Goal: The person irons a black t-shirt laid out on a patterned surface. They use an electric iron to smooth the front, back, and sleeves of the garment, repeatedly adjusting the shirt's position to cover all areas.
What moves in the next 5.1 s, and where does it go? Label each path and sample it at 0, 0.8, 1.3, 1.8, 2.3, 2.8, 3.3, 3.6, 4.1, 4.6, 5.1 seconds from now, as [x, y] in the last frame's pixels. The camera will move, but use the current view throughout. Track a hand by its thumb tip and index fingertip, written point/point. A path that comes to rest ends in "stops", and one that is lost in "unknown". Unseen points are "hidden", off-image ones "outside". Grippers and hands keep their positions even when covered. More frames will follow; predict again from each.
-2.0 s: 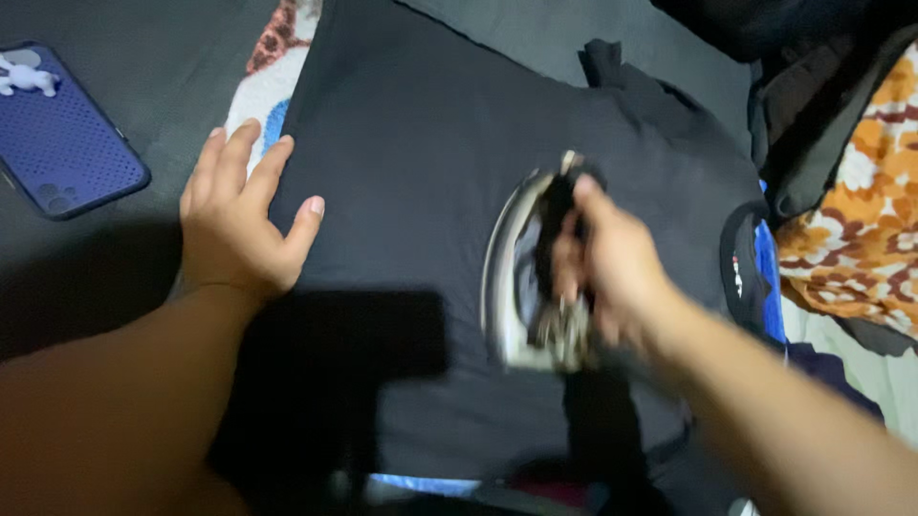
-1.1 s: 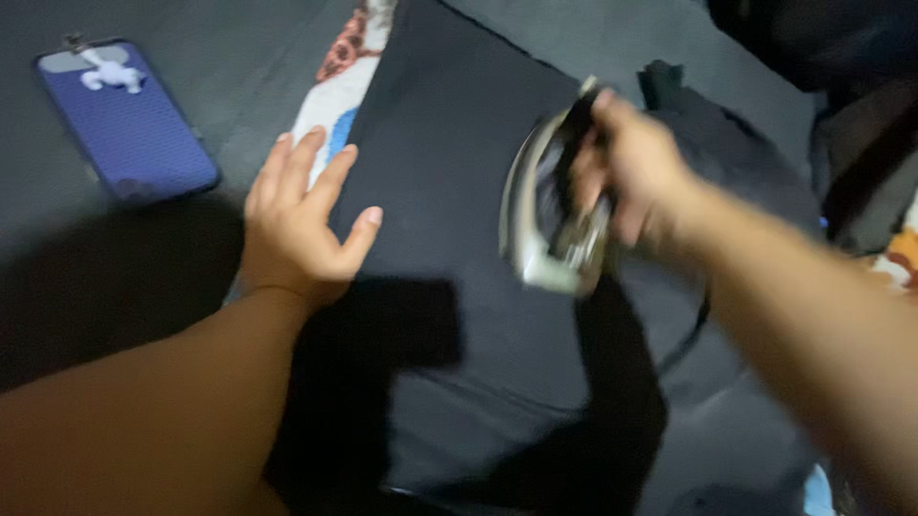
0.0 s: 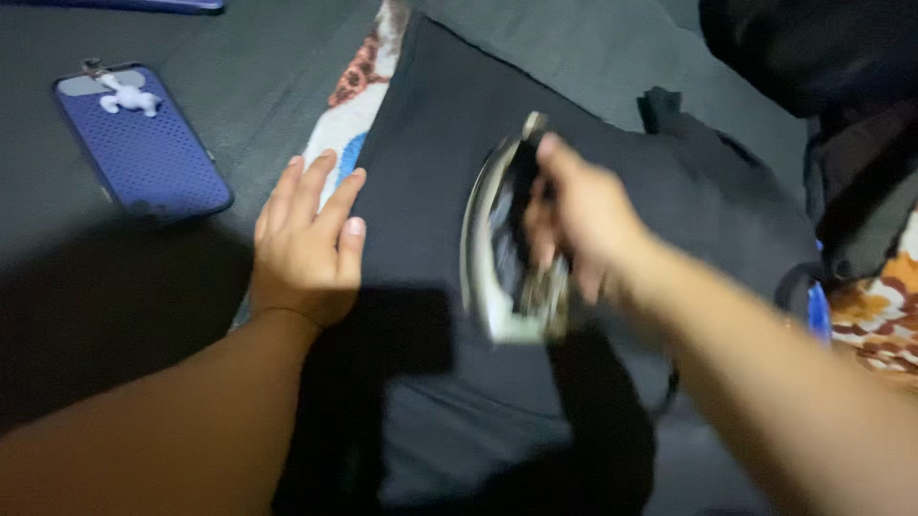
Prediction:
silver electric iron with black handle: [519, 236] [487, 91] [482, 297] [452, 73] [490, 276] [516, 128] [578, 303] [587, 283] [597, 180] [622, 318] [642, 203]
right hand: [554, 144]/[539, 195] outside/[519, 24] [502, 203]/[504, 256] outside/[462, 15] [509, 184]/[507, 243] [537, 26]/[539, 70] [624, 222]/[606, 270] [638, 203]/[614, 242] [634, 95]/[628, 136] [693, 245]/[664, 289] [690, 123]/[680, 156]

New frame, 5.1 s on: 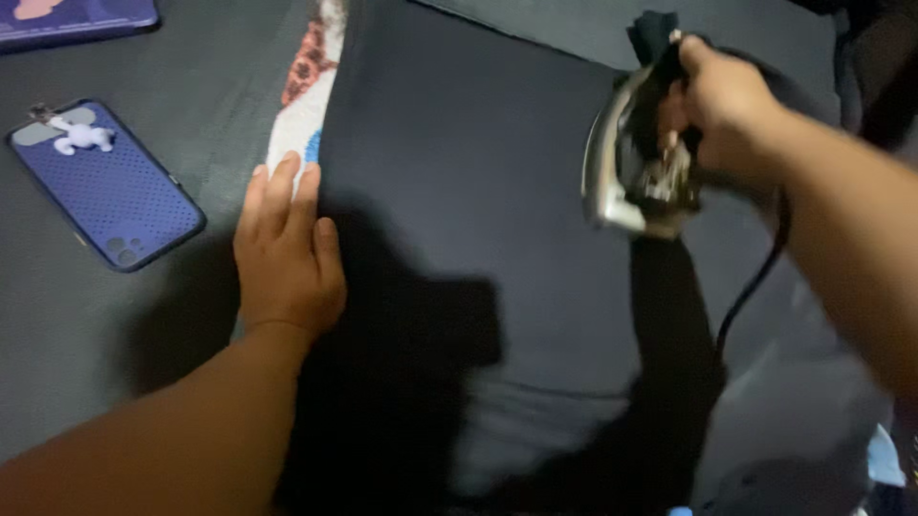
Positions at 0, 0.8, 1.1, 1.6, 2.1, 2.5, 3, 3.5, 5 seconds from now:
silver electric iron with black handle: [644, 146] [757, 180] [717, 235] [819, 250] [706, 286] [780, 181] [708, 281] [703, 144] [586, 273]
right hand: [687, 44]/[680, 84] [788, 153]/[786, 143] [797, 176]/[768, 191] [877, 186]/[817, 225] [825, 205]/[762, 243] [836, 147]/[792, 189] [791, 199]/[758, 238] [773, 45]/[743, 82] [627, 175]/[612, 229]

